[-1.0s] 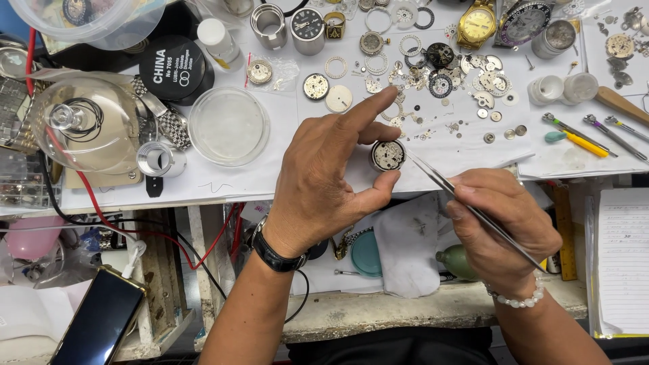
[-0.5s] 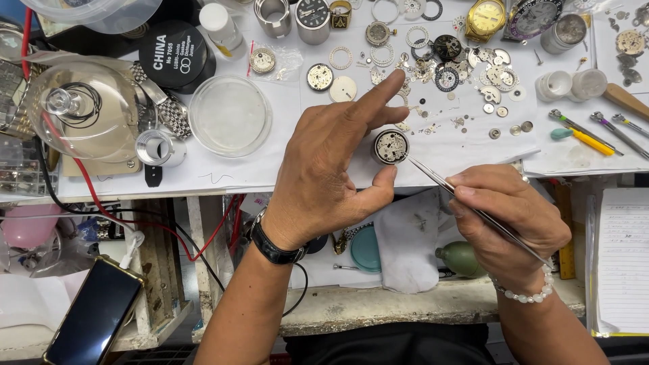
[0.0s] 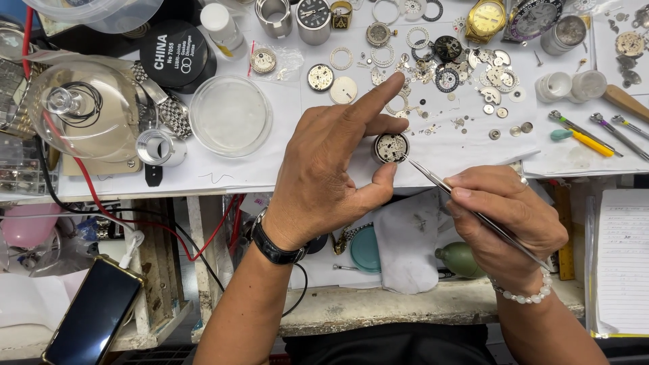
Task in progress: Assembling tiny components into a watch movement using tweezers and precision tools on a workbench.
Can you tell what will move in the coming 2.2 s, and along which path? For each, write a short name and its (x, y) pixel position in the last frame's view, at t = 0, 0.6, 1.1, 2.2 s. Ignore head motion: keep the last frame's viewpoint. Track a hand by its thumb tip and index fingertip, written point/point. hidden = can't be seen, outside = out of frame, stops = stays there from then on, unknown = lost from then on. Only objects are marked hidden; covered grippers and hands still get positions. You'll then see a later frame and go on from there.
metal tweezers: (479, 215) (476, 214) (475, 214) outside
left hand: (388, 168)/(394, 85) (388, 167)/(393, 87) (388, 168)/(394, 88) (417, 168)/(401, 88)
right hand: (448, 201)/(457, 195) (449, 203)/(456, 198) (450, 201)/(455, 200) outside

